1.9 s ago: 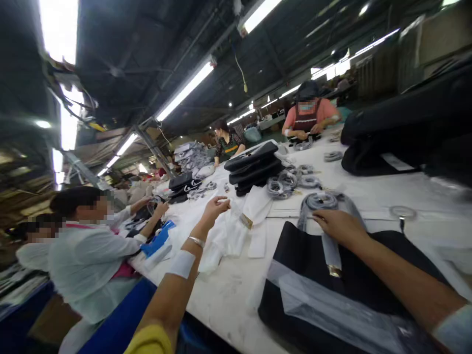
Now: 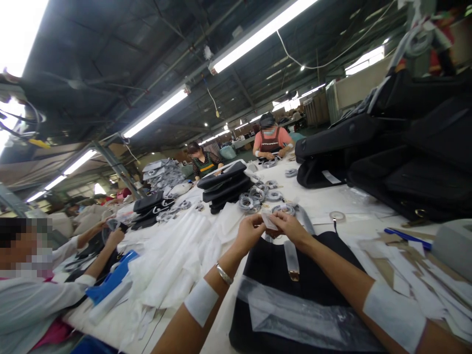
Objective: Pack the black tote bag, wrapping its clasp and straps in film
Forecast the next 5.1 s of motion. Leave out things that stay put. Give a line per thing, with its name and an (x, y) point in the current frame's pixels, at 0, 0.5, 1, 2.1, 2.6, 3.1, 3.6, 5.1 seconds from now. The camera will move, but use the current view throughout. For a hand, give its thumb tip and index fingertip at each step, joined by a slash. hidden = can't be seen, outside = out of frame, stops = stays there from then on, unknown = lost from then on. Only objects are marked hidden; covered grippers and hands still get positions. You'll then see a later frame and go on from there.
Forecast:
brown hang tag with string: (271, 226) (262, 237) (258, 247) (262, 225) hidden hidden hidden hidden
left hand: (272, 222)/(272, 220) (257, 219)/(255, 219) (263, 223)/(263, 221) (263, 201)/(265, 205) (253, 199)/(257, 201) (266, 233)/(268, 233) (272, 235)/(273, 230) (273, 236)/(275, 213)
right hand: (268, 217)/(270, 223) (272, 215)/(270, 210) (273, 211)/(275, 213) (271, 212)/(274, 197) (274, 207)/(271, 213) (282, 229)/(286, 236) (274, 230)/(276, 237) (273, 225)/(268, 212)

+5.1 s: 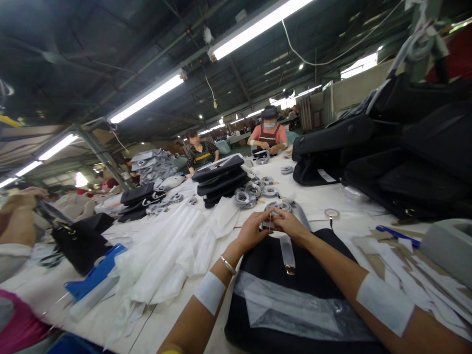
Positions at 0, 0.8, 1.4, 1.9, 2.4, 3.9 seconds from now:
left hand: (271, 231)/(273, 208) (258, 222)/(260, 203) (259, 224)/(250, 197) (258, 225)/(253, 201) (255, 228)/(250, 200) (233, 258)/(236, 249)
right hand: (271, 221)/(266, 207) (271, 226)/(263, 215) (263, 225)/(262, 223) (266, 223)/(265, 222) (262, 225)/(261, 224) (273, 216)/(272, 214)

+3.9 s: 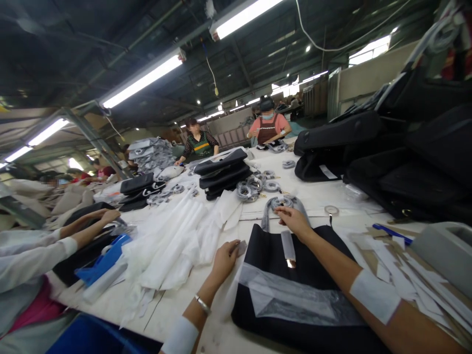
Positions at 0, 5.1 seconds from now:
black tote bag: (299, 279) (326, 161)
left hand: (237, 250)/(240, 241) (239, 183)/(254, 174)
right hand: (276, 212)/(275, 209) (394, 74)/(378, 101)

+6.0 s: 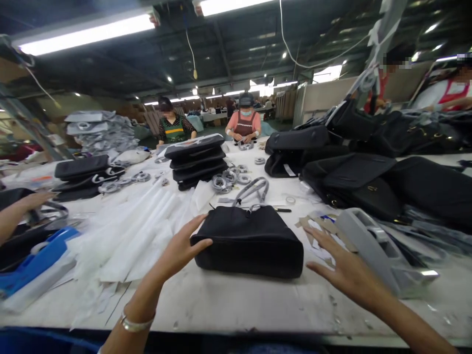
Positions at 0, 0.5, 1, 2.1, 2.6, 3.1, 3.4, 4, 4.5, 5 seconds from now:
black tote bag: (249, 241) (265, 260) (262, 259) (232, 244) (234, 241) (231, 242) (241, 247) (237, 255) (237, 252) (237, 250)
left hand: (213, 240)/(210, 217) (208, 270)/(199, 251) (212, 275)/(202, 254) (202, 274)/(201, 247) (217, 270)/(208, 247) (215, 276)/(217, 255) (212, 253)/(216, 252) (223, 241)/(217, 226) (227, 237)/(223, 227) (230, 239)/(219, 222)
right hand: (305, 263)/(302, 232) (325, 269)/(314, 247) (226, 228)/(222, 225) (211, 204)/(210, 205) (210, 215)/(209, 218) (214, 231)/(213, 237) (215, 222)/(215, 225) (212, 207)/(215, 210) (217, 204)/(217, 208) (220, 198)/(220, 203)

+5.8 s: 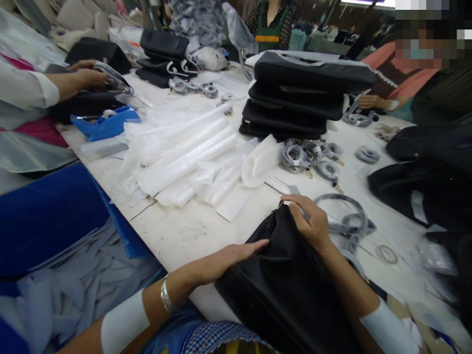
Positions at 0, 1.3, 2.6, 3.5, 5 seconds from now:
black tote bag: (291, 290) (301, 288) (304, 290) (303, 283) (312, 321)
left hand: (255, 248)/(272, 241) (249, 309)/(249, 276) (257, 273)/(247, 269) (242, 272)/(236, 244) unknown
right hand: (288, 205)/(279, 201) (245, 229)/(241, 231) (242, 226)/(253, 237) (236, 242)/(245, 243) outside

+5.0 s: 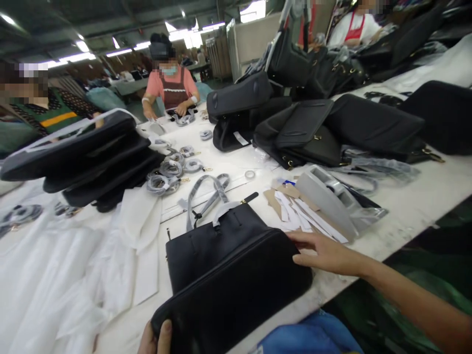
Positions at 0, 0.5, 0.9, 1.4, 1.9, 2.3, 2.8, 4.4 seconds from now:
black tote bag: (230, 275) (240, 288) (242, 283) (237, 291) (243, 295) (247, 294) (242, 294) (213, 278)
white foam wrapping sheet: (140, 218) (140, 218) (140, 218) (140, 218) (140, 218) (140, 218) (140, 218) (92, 189)
right hand: (294, 261)/(276, 239) (299, 250)/(282, 237) (285, 257)/(280, 261) (277, 276)/(266, 245) (278, 248)/(275, 246) (281, 257)/(282, 248) (260, 271)/(253, 249) outside

